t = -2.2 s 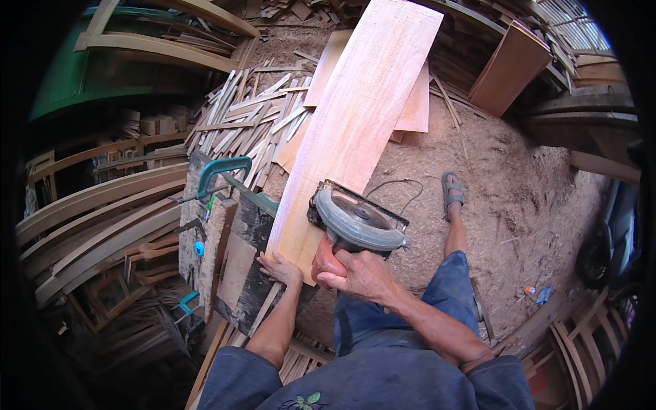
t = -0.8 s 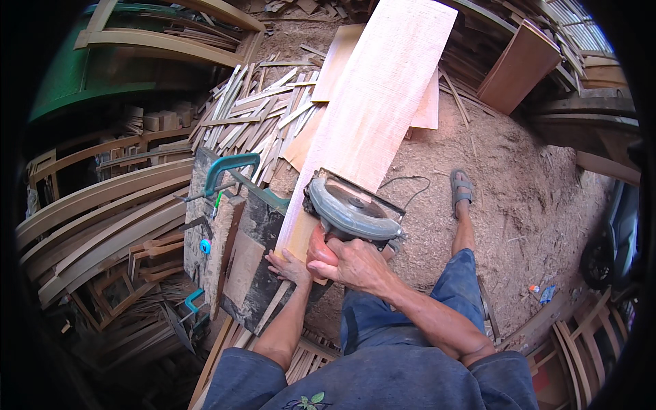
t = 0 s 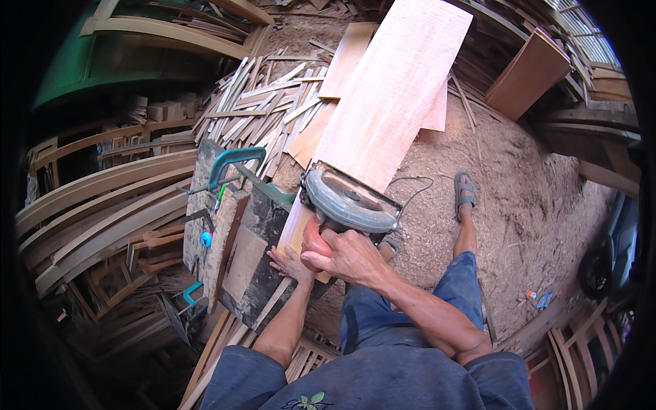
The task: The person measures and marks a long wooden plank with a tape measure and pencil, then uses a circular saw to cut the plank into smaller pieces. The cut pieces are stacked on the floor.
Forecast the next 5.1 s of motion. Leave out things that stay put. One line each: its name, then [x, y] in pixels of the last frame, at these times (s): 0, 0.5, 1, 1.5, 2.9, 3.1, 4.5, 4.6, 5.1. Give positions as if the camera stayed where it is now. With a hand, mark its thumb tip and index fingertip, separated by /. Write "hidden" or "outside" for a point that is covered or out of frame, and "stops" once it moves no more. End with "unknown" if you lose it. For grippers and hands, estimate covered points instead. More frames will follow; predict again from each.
red and grey circular saw: [340, 209] [333, 203] [325, 200] [324, 200] [454, 176] [518, 169] [517, 185] stops
long pale pink plank: [392, 97] [395, 96] [396, 95] [398, 98] [386, 114] stops
short yellowish board with pale edge: hidden hidden hidden hidden [317, 227] [305, 230] [396, 207] [450, 194] [447, 165]
left hand: [287, 246]/[274, 248] [290, 245]/[274, 247] [310, 248]/[274, 246] [305, 246]/[275, 250] [286, 244]/[269, 249] [279, 248]/[262, 254] [350, 227]/[334, 240] [406, 215]/[388, 224] [417, 255]/[383, 253]
right hand: [307, 257]/[332, 247] [298, 252]/[326, 243] [290, 244]/[317, 238] [290, 247]/[318, 239] [442, 200]/[436, 197] [518, 176]/[508, 179] [477, 212]/[468, 214] [469, 208]/[465, 199] [460, 183]/[464, 175]

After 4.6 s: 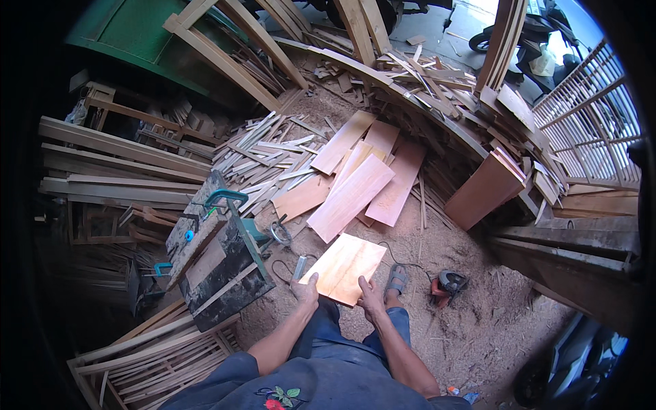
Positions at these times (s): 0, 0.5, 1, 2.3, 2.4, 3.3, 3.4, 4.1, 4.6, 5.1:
long pale pink plank: [351, 198] [351, 198] [351, 198] [475, 226] [477, 218] [478, 191] [478, 191] [478, 191] hidden hidden
short yellowish board with pale edge: [343, 269] [380, 255] [373, 251] stops
long pink plank with sawdust patch: [398, 184] [398, 184] [398, 184] [398, 184] [398, 184] [395, 184] [389, 198] [476, 205] stops
long pink plank with knot: [381, 137] [381, 137] [381, 137] [381, 137] [381, 137] [381, 137] [381, 137] [381, 137] [374, 156] [371, 230]
left hand: [316, 274]/[305, 276] [324, 309]/[302, 298] [306, 302]/[284, 293] [324, 290]/[303, 273] [322, 289]/[302, 273] [307, 280]/[289, 264] stops
right hand: [360, 284]/[366, 279] [386, 270]/[394, 265] [341, 226]/[349, 230] [507, 238]/[498, 238] [515, 232]/[505, 233] [397, 208]/[398, 216] [398, 225]/[394, 233] [461, 240]/[456, 240] [358, 194]/[361, 198] [376, 271]/[379, 269]

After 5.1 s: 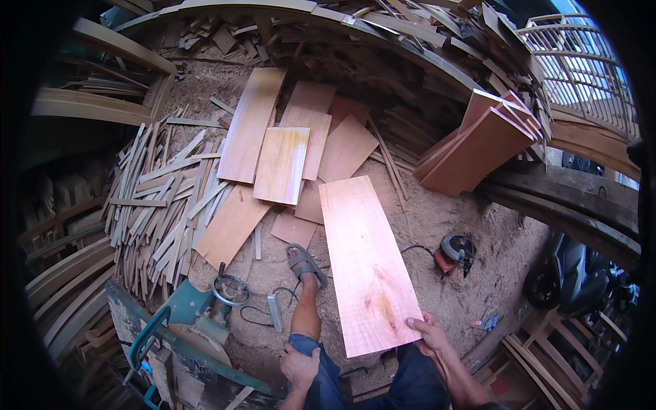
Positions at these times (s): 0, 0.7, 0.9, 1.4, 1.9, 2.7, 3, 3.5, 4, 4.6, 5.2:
long pink plank with knot: [369, 264] [481, 165] [481, 165] [481, 165] [481, 165] hidden hidden hidden hidden hidden hidden
long salmon plank: [312, 202] [312, 202] [312, 202] [323, 201] [405, 275] [478, 166] [478, 166] [478, 166] [478, 166] hidden hidden
long light pink plank: [310, 99] [310, 99] [310, 99] [310, 99] [310, 99] [310, 99] [305, 127] [351, 229] [472, 233] [486, 175] [486, 175]
left hand: [318, 351]/[283, 344] [322, 352]/[287, 345] [316, 355]/[278, 348] [314, 353]/[275, 349] [325, 352]/[292, 347] [321, 351]/[284, 346] [309, 351]/[272, 348] [318, 351]/[285, 346] [323, 348]/[289, 346] [322, 346]/[292, 347] [306, 343]/[278, 345]
right hand: [407, 321]/[403, 310] [436, 208]/[421, 214] [353, 203]/[353, 209] [335, 198]/[339, 198] [425, 311]/[422, 306] [333, 201]/[328, 210] [309, 182]/[305, 189] [390, 264]/[384, 275] [516, 249]/[506, 251] [283, 239]/[284, 244] [238, 226]/[244, 223]

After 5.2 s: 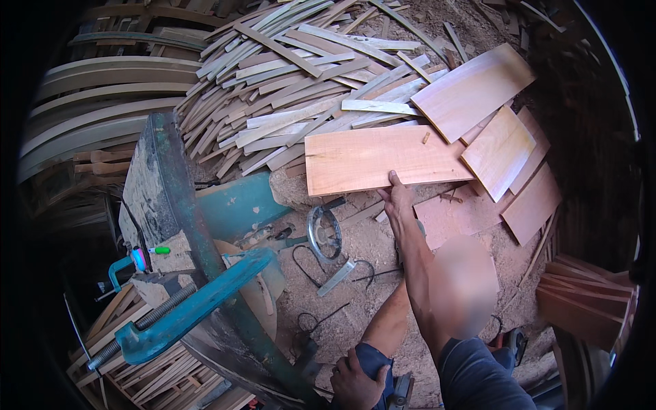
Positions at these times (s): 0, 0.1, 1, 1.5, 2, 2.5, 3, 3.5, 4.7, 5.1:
long orange plank with end crack: [384, 159] [382, 178] [534, 353] [580, 318] [580, 318] [580, 318] [580, 318] hidden hidden hidden
long pink and yellow plank: [473, 92] [473, 92] [473, 92] [473, 92] [472, 91] [506, 171] [521, 364] [573, 327] stops
long dusty pink plank: [458, 212] [458, 212] [458, 212] [458, 212] [458, 212] [458, 212] [458, 212] [458, 212] [476, 213] [491, 362]
left hand: [389, 367]/[352, 349] [390, 368]/[354, 352] [400, 373]/[375, 357] [404, 365]/[375, 344] [400, 362]/[366, 340] [402, 360]/[369, 338] [409, 367]/[383, 346] [402, 370]/[378, 350] [385, 367]/[353, 351] [400, 366]/[373, 351]
right hand: [391, 171]/[395, 172] [403, 187]/[402, 187] [543, 353]/[535, 349] [541, 296]/[536, 293] [448, 133]/[444, 140] [530, 250]/[523, 238] outside/[515, 402] [507, 302]/[502, 305] [464, 240]/[462, 234] [482, 405]/[477, 397]

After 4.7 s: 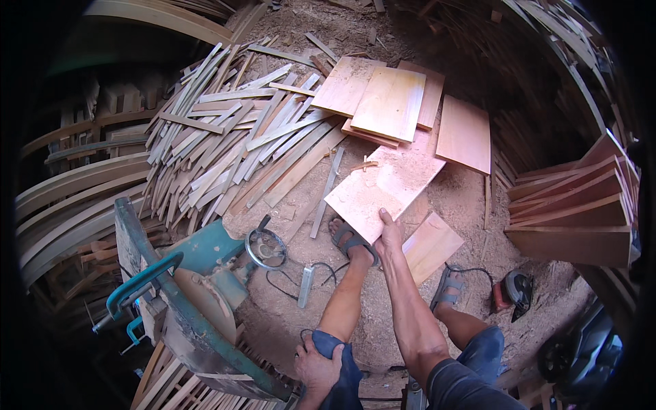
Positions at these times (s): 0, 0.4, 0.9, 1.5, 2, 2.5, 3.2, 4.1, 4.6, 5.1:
short yellowish board with pale edge: [430, 247] [430, 247] [430, 247] [412, 259] [409, 269] [468, 177] [465, 144] [317, 40] stops
long dusty pink plank: [390, 179] [458, 317] [565, 253] [565, 253] [565, 253] [565, 253] [565, 253] hidden hidden hidden
short yellow board with white stripe: [390, 104] [390, 104] [390, 104] [390, 104] [390, 104] [390, 104] [390, 104] [390, 104] [397, 93] [361, 39]
short peach board: [429, 92] [429, 92] [429, 92] [429, 92] [429, 92] [429, 92] [429, 92] [429, 92] [429, 98] [387, 22]
left hand: [341, 347]/[306, 337] [362, 345]/[329, 335] [391, 343]/[357, 322] [369, 318]/[329, 296] [360, 310]/[320, 286] [355, 304]/[315, 282] [348, 293]/[308, 272] [352, 263]/[311, 265] [362, 270]/[318, 273] [373, 257]/[330, 265]
right hand: [381, 208]/[383, 204] [470, 369]/[463, 360] [554, 302]/[535, 301] [423, 240]/[434, 228] [418, 257]/[424, 251] [500, 202]/[499, 198] [473, 160]/[476, 160] [432, 94]/[436, 104] [406, 111]/[413, 115] [381, 38]/[387, 37]

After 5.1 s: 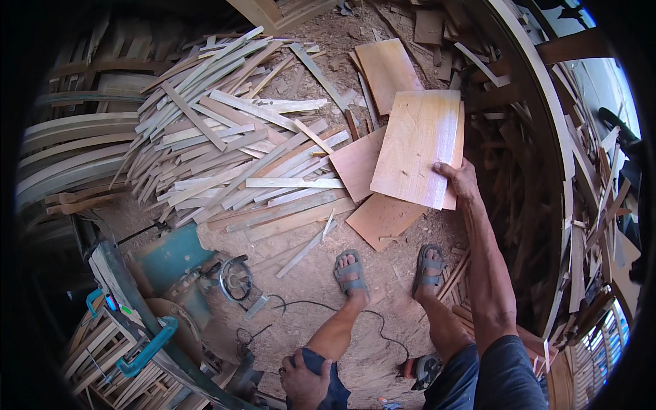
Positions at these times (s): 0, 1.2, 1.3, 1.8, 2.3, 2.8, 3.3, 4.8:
short yellow board with white stripe: [417, 148] [420, 65] [420, 65] [420, 65] hidden hidden hidden hidden
short pink board with sawdust: [358, 164] [388, 173] [405, 204] [410, 199] [385, 63] [385, 63] [385, 63] hidden
short orange board: [384, 217] [384, 217] [384, 217] [361, 227] [251, 67] [251, 67] [251, 67] hidden
blue tape measure: [111, 302] [111, 302] [111, 302] [111, 302] [111, 302] [111, 302] [111, 302] [125, 378]
left hand: [332, 362]/[298, 352] [318, 365]/[285, 352] [317, 365]/[285, 351] [326, 362]/[293, 351] [353, 368]/[324, 357] unknown
right hand: [437, 165]/[441, 158] [391, 191]/[393, 189] [406, 223]/[410, 222] [401, 214]/[409, 207] [460, 110]/[464, 105] [421, 319]/[428, 311] [169, 264]/[192, 258] [131, 367]/[128, 364]

